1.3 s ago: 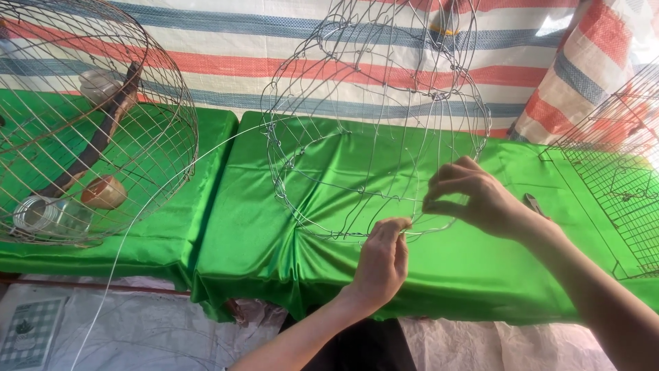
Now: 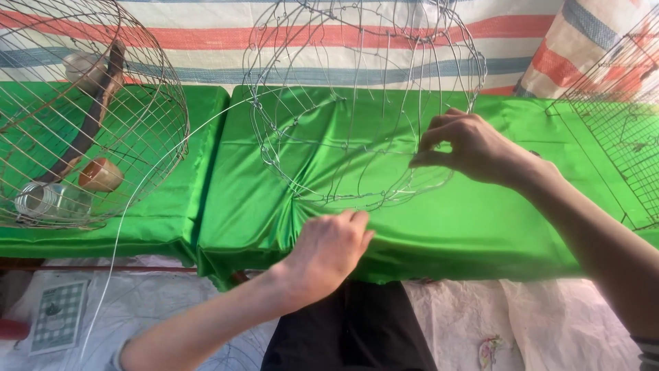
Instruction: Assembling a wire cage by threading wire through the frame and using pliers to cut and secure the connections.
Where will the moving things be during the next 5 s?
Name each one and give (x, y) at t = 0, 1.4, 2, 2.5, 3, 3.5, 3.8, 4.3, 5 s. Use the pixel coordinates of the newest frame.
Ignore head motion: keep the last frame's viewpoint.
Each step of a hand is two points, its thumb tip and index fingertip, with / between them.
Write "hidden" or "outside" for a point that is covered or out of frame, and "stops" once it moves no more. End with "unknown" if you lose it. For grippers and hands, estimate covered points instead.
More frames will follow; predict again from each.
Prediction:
silver wire cage frame: (366, 91) (357, 88) (362, 91) (360, 91) (360, 93) (360, 92) (357, 86) stops
left hand: (370, 233)/(363, 228) (377, 205)/(376, 186) (377, 208)/(378, 186) (378, 219)/(368, 185) (335, 216)/(323, 210) (354, 223)/(346, 205) (359, 213)/(347, 203) (363, 210)/(347, 211) (362, 212)/(348, 210)
right hand: (419, 163)/(423, 160) (409, 165)/(420, 164) (411, 166)/(413, 164) (411, 163)/(415, 163) (409, 162)/(416, 164) (411, 157)/(415, 158) (400, 134)/(409, 134) (395, 131)/(407, 130) (391, 135)/(406, 134)

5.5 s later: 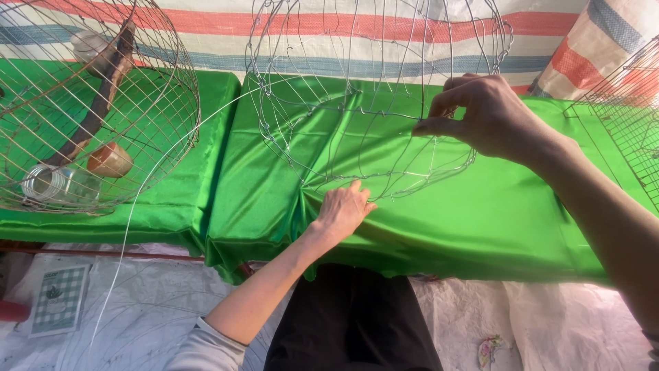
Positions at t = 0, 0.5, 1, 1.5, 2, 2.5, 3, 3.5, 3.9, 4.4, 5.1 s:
silver wire cage frame: (378, 78) (377, 78) (375, 77) (375, 76) (386, 78) (392, 74) (390, 77) (391, 78) (391, 78) (389, 77) (406, 77)
red-handled cutting pliers: (592, 181) (592, 181) (592, 181) (592, 181) (592, 181) (592, 181) (592, 181) (592, 181) (592, 181) (592, 181) (577, 179)
left hand: (374, 208)/(354, 209) (378, 208)/(355, 211) (372, 207)/(356, 211) (372, 208)/(359, 203) (396, 166)/(393, 147) (412, 147)/(407, 113) (423, 169)/(430, 156) (447, 158)/(428, 157) (433, 161)/(413, 154) (428, 155)/(417, 154) (425, 143)/(410, 161)
right hand: (418, 131)/(433, 130) (417, 131)/(430, 131) (414, 129)/(424, 132) (420, 133)/(429, 136) (425, 166)/(440, 163) (422, 167)/(445, 164) (424, 162)/(438, 161) (427, 168)/(446, 165) (429, 164)/(448, 170) (446, 158)/(441, 136) (560, 179)/(573, 191)

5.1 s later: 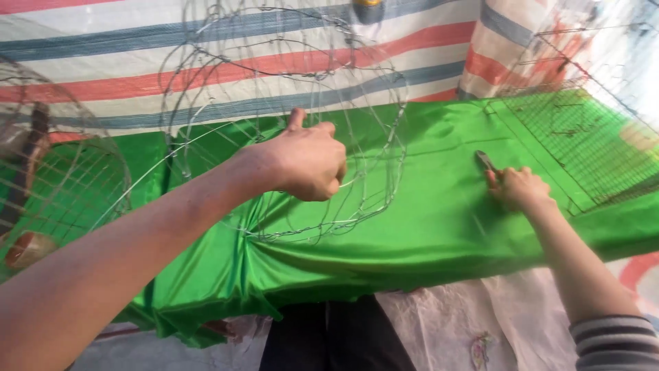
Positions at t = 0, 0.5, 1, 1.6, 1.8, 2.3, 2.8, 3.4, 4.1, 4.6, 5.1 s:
silver wire cage frame: (288, 122) (279, 120) (281, 120) (278, 122) (276, 123) (282, 124) (275, 125) (268, 126) stops
red-handled cutting pliers: (494, 173) (494, 173) (419, 200) (391, 193) (396, 220) (380, 217) (391, 178) (384, 176) (377, 177) stops
left hand: (323, 179)/(313, 198) (316, 175)/(311, 194) (315, 192)/(323, 173) (314, 189)/(324, 178) (314, 189)/(324, 178) (316, 191)/(318, 179) (321, 173)/(336, 178) (320, 175)/(333, 186) (313, 177)/(337, 186) stops
right hand: (484, 175)/(500, 182) (502, 180)/(511, 186) (457, 198)/(435, 186) (423, 183)/(431, 180) (417, 216)/(410, 228) (403, 272)/(359, 222) (448, 193)/(391, 157) (442, 188)/(385, 161) (392, 183)/(374, 164) (426, 167)/(380, 157) (416, 172)/(365, 156)

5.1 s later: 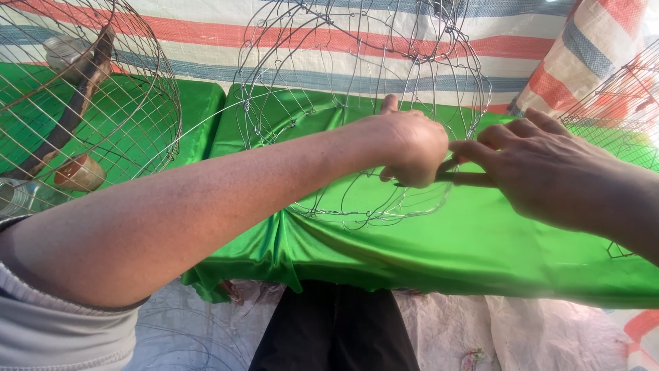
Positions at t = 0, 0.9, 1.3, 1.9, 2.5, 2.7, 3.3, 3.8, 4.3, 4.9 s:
left hand: (401, 163)/(417, 177) (405, 167)/(414, 180) (393, 171)/(409, 180) (393, 172)/(420, 180) (393, 173)/(413, 181) (392, 175)/(411, 180) (391, 171)/(406, 175) stops
right hand: (500, 180)/(448, 153) (461, 180)/(455, 159) (477, 182)/(454, 158) (486, 186)/(466, 146) (501, 180)/(462, 147) (507, 198)/(468, 158) (489, 195)/(470, 158) (496, 196)/(475, 159) (493, 191)/(475, 162) (475, 191)/(472, 158)

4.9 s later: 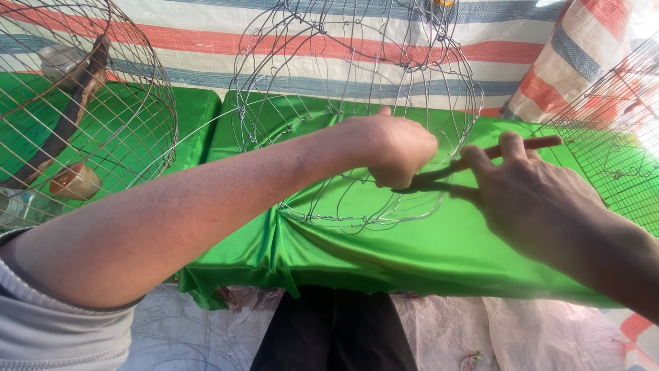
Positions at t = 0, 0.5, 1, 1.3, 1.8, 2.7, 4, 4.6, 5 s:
red-handled cutting pliers: (452, 178) (450, 173) (450, 173) (450, 173) (450, 173) (449, 176) (458, 217) (436, 208) (432, 207)
left hand: (387, 173)/(400, 181) (389, 170)/(394, 182) (396, 173)/(392, 184) (397, 175)/(394, 188) (395, 175)/(393, 186) (397, 175)/(394, 187) (382, 183)/(409, 169) (380, 200)/(404, 176) (389, 202)/(400, 177)
right hand: (467, 193)/(463, 160) (455, 185)/(468, 145) (450, 185)/(468, 142) (452, 189)/(468, 157) (452, 189)/(464, 156) (456, 187)/(468, 161) (465, 234)/(465, 249) (441, 222)/(433, 210) (432, 225)/(431, 198)

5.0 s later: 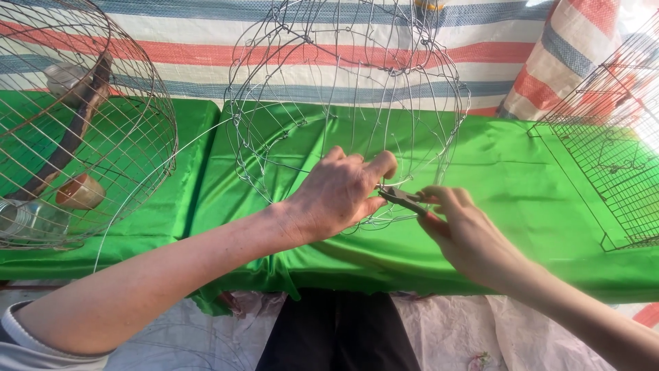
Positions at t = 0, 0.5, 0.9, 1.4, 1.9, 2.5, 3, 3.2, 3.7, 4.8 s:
right hand: (422, 223)/(421, 197) (419, 234)/(419, 212) (427, 228)/(424, 224) (428, 220)/(432, 224) (423, 230)/(419, 225) (420, 235)/(410, 229) (426, 230)/(426, 239) (425, 220)/(439, 233) (431, 218)/(435, 231) (428, 220)/(420, 203)

